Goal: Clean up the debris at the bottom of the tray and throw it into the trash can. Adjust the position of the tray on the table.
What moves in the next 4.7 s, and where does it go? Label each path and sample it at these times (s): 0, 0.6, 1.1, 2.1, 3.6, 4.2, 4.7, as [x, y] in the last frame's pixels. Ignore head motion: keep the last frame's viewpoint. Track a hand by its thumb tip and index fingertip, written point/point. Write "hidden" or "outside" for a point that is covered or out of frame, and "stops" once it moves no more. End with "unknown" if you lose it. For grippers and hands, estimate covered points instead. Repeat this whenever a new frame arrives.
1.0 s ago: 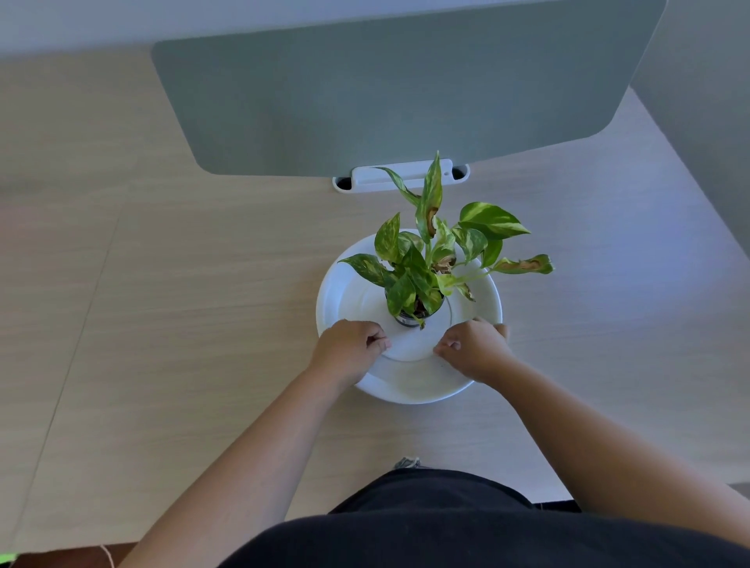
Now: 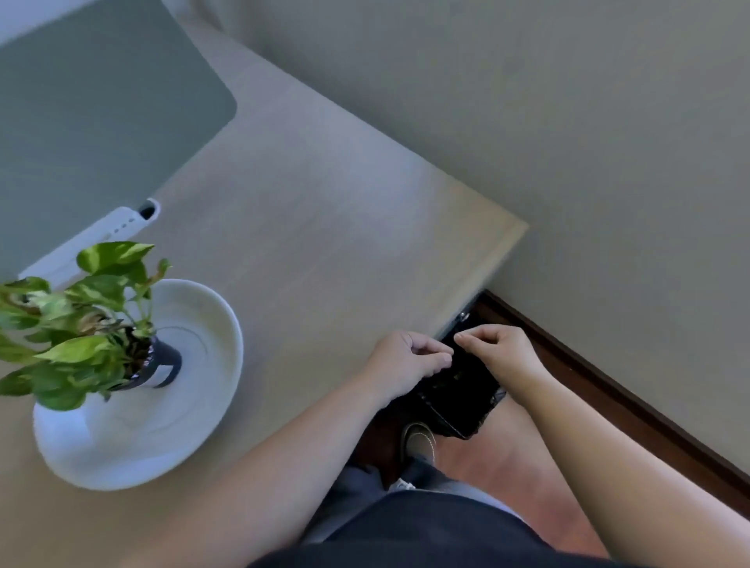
white round tray: [138, 384] [138, 384] [138, 384] [138, 384] [161, 363] [144, 326] [135, 306]
small potted green plant: [105, 340] [105, 340] [105, 340] [105, 340] [119, 319] [102, 282] [93, 260]
left hand: [450, 363]/[454, 357] [485, 343]/[489, 340] [490, 337]/[494, 340] [405, 334]/[400, 345] [61, 465]/[42, 449] [58, 413]/[33, 401] [54, 385]/[32, 375]
right hand: [454, 337]/[454, 344] [528, 360]/[520, 363] [533, 348]/[521, 364] [463, 315]/[436, 330] [225, 324]/[234, 308] [206, 283]/[212, 271] [193, 261]/[198, 249]

